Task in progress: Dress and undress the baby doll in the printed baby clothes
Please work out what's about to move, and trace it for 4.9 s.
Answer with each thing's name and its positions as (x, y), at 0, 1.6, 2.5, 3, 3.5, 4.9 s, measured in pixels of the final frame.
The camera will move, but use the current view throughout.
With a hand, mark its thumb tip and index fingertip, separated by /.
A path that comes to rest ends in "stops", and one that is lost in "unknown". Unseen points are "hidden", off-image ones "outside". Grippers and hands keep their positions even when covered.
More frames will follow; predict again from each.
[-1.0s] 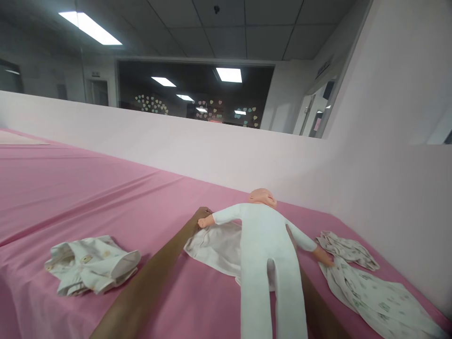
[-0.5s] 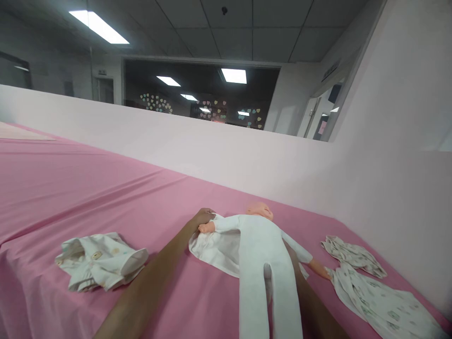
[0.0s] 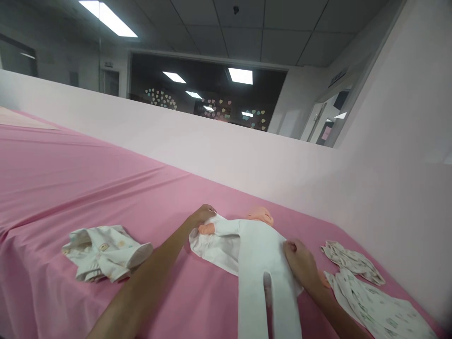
baby doll: (261, 249) (262, 252) (265, 253) (260, 249) (256, 248) (247, 248)
printed long-sleeve baby shirt: (220, 250) (226, 238) (240, 251) (236, 236) (266, 269) (269, 269)
left hand: (216, 214)/(217, 214) (250, 238)/(260, 232) (255, 230)/(253, 230) (297, 262)/(302, 252) (290, 249)/(291, 243) (279, 250)/(279, 244)
right hand: (286, 244)/(283, 250) (239, 210)/(242, 212) (304, 255)/(306, 267) (310, 287)/(302, 264) (292, 273)/(293, 280) (338, 271)/(330, 265)

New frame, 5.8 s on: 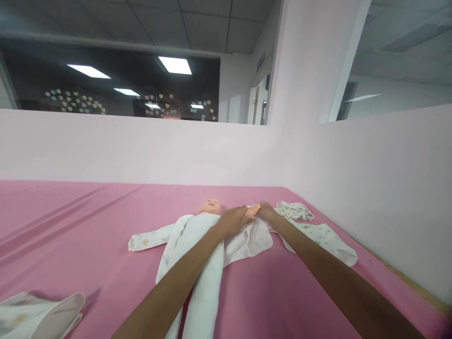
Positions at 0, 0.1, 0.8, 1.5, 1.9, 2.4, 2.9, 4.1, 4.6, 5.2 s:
baby doll: (205, 235) (205, 236) (206, 234) (204, 242) (202, 248) stops
printed long-sleeve baby shirt: (239, 238) (239, 237) (236, 233) (218, 242) (222, 244) (215, 243) (204, 239) stops
left hand: (255, 217)/(249, 216) (252, 216)/(245, 216) (236, 230)/(237, 228) unknown

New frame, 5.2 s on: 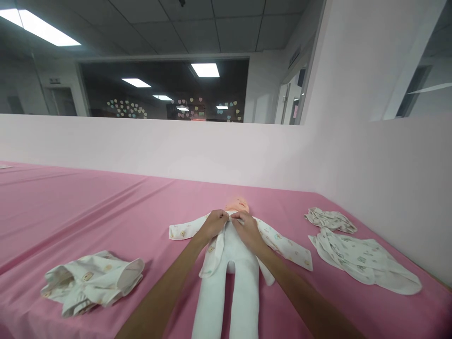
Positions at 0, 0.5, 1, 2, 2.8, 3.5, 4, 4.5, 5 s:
left hand: (229, 215)/(228, 221) (220, 227)/(222, 228) (230, 225)/(226, 232) (231, 229)/(228, 234) (230, 226)/(224, 229) (222, 249)/(225, 252) (223, 242)/(229, 245) (231, 236)/(233, 242) (232, 238)/(230, 247)
right hand: (235, 217)/(231, 217) (247, 231)/(248, 235) (243, 224)/(243, 226) (239, 234)/(231, 228) (238, 233)/(234, 226) (251, 249)/(250, 248) (250, 240)/(248, 243) (244, 234)/(238, 229) (241, 245)/(234, 235)

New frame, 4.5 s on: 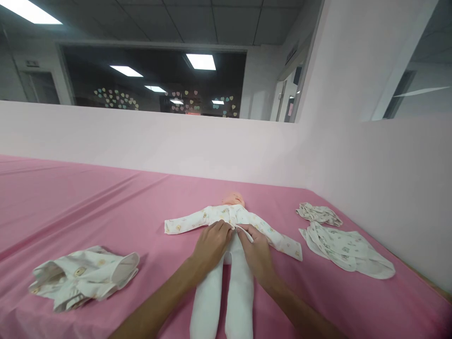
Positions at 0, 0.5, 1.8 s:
left hand: (227, 229)/(228, 235) (228, 232)/(226, 240) (228, 239)/(226, 240)
right hand: (240, 227)/(234, 223) (237, 237)/(230, 229) (239, 246)/(234, 236)

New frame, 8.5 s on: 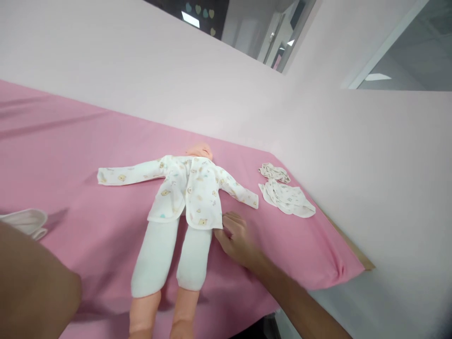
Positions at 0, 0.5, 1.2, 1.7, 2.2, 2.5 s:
right hand: (219, 225)/(226, 238) (219, 226)/(217, 234) (219, 225)/(221, 236) (220, 225)/(225, 236) (261, 236)/(256, 217) (285, 221)/(269, 248)

